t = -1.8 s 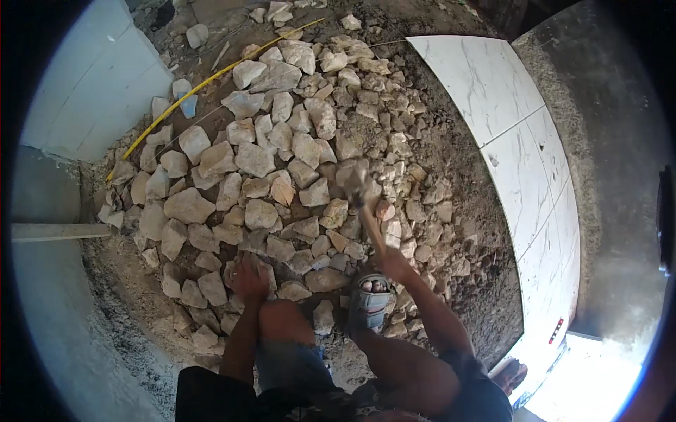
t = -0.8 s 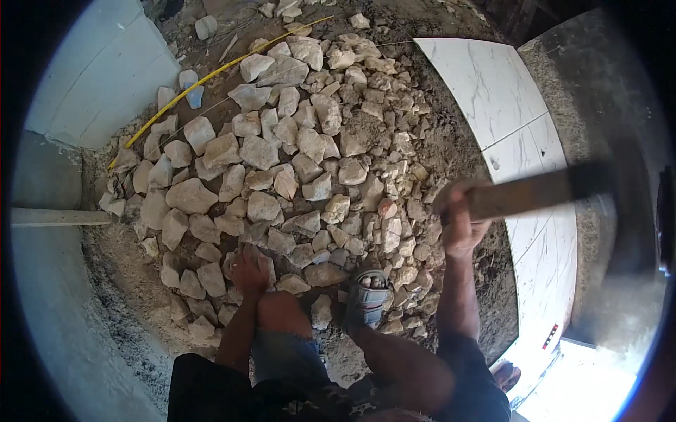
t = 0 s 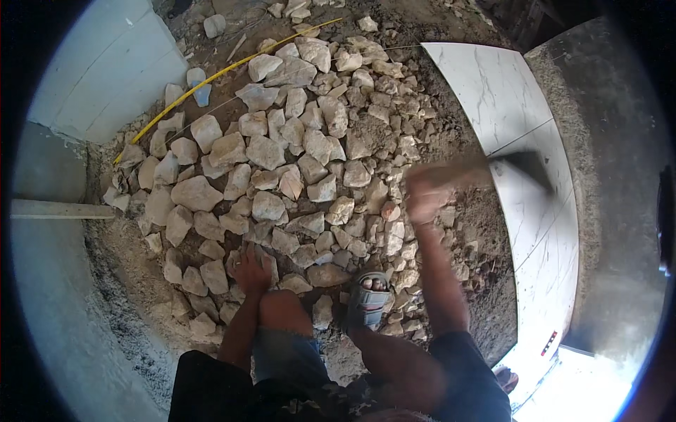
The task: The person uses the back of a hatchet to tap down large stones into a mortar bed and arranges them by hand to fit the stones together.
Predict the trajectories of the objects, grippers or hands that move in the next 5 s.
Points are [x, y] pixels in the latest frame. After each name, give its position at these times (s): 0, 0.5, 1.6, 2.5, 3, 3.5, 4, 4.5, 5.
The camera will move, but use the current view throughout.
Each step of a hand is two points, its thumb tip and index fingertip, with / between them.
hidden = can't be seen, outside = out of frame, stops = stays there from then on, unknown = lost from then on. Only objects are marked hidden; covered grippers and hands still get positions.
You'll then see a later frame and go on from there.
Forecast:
hatchet with wooden handle: [484, 171] [569, 181] [462, 95] [512, 135] [534, 93] [385, 118] [353, 135] [429, 51] [347, 118]
right hand: [414, 178]/[411, 183] [459, 154]/[454, 145] [407, 152]/[406, 153] [413, 126]/[411, 125] [415, 125]/[411, 121] [367, 168]/[372, 166] [346, 164]/[351, 161] [378, 97]/[373, 98] [352, 153]/[356, 166]

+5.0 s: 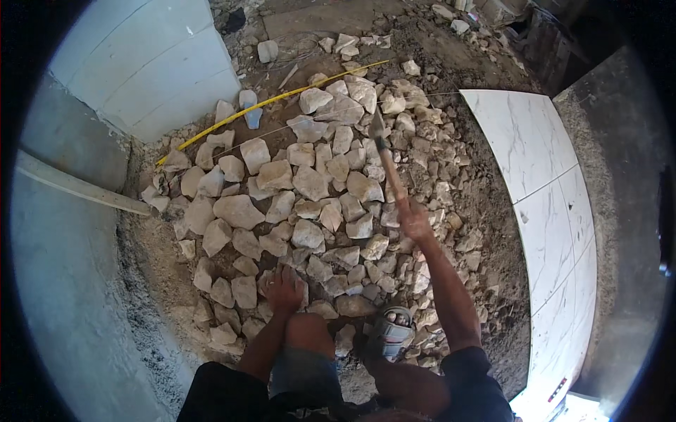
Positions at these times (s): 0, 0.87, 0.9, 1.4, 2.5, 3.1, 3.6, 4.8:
hatchet with wooden handle: [388, 160] [351, 114] [361, 115] [374, 217] [402, 287] [405, 290] [406, 289] [447, 132]
rough beige stone: hidden hidden hidden hidden hidden [375, 242] [444, 120] hidden
left hand: [292, 284]/[279, 270] [297, 283]/[284, 268] [295, 286]/[281, 271] [294, 281]/[280, 266] [363, 201]/[349, 172] [363, 230]/[369, 230] [413, 143]/[399, 146] [304, 246]/[301, 230]
right hand: [390, 194]/[392, 206] [374, 142]/[374, 155] [375, 151]/[378, 162] [380, 246]/[380, 253] [398, 321]/[399, 327] [399, 322]/[399, 330] [401, 321]/[400, 328] [449, 143]/[453, 149]

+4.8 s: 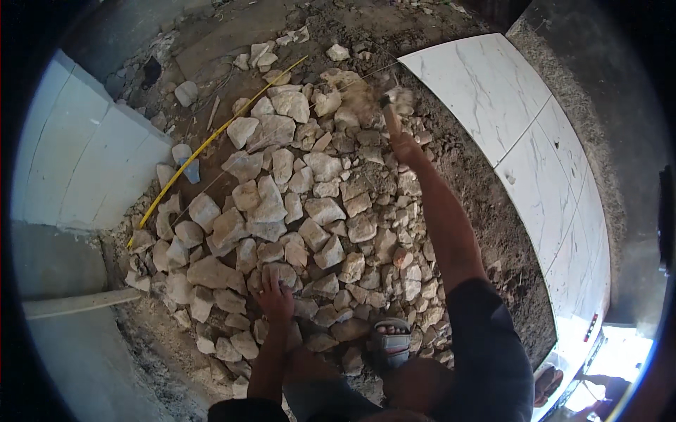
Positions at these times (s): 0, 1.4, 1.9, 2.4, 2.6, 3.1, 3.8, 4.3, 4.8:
hatchet with wooden handle: [391, 114] [439, 117] [410, 116] [403, 92] [413, 85] [424, 121] [456, 108] [414, 124] [413, 75]
right hand: [397, 126]/[404, 131] [423, 133]/[427, 140] [416, 133]/[421, 135] [396, 122]/[399, 119] [408, 117]/[412, 111] [428, 144]/[432, 148] [450, 148]/[455, 147] [427, 157]/[432, 159] [430, 92]/[432, 84]

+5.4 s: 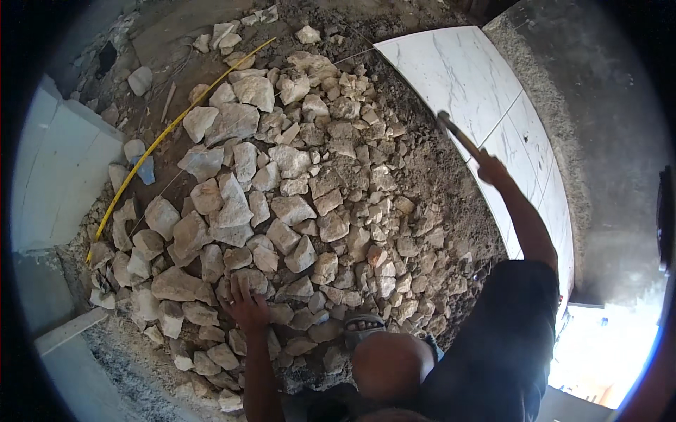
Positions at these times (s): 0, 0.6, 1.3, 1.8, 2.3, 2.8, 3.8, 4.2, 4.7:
hatchet with wooden handle: [459, 135] [415, 91] [490, 206] [444, 118] [493, 193] [493, 197] [514, 260] [506, 232] [508, 254]
right hand: [482, 166]/[481, 154] [439, 112]/[438, 104] [507, 231]/[508, 223] [469, 145]/[470, 139] [510, 222]/[512, 216] [508, 225]/[511, 220] [526, 282]/[528, 277] [520, 258]/[522, 253] [512, 281]/[516, 277]

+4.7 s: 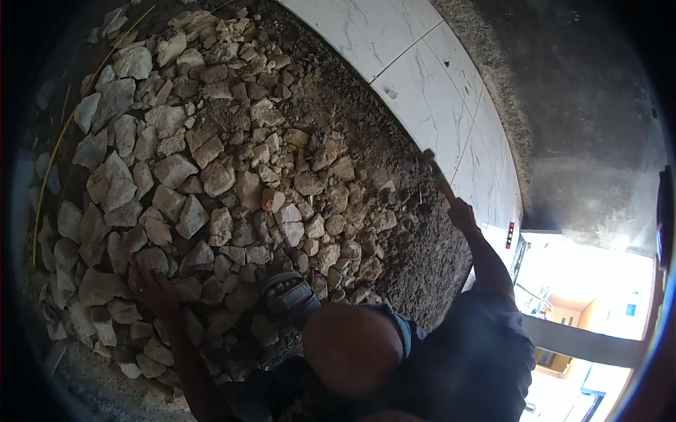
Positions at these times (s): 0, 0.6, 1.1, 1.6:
hatchet with wooden handle: [440, 179] [435, 169] [427, 174] [415, 170]
right hand: [451, 208]/[455, 203] [443, 199]/[447, 195] [410, 198]/[409, 201] [404, 196]/[405, 200]

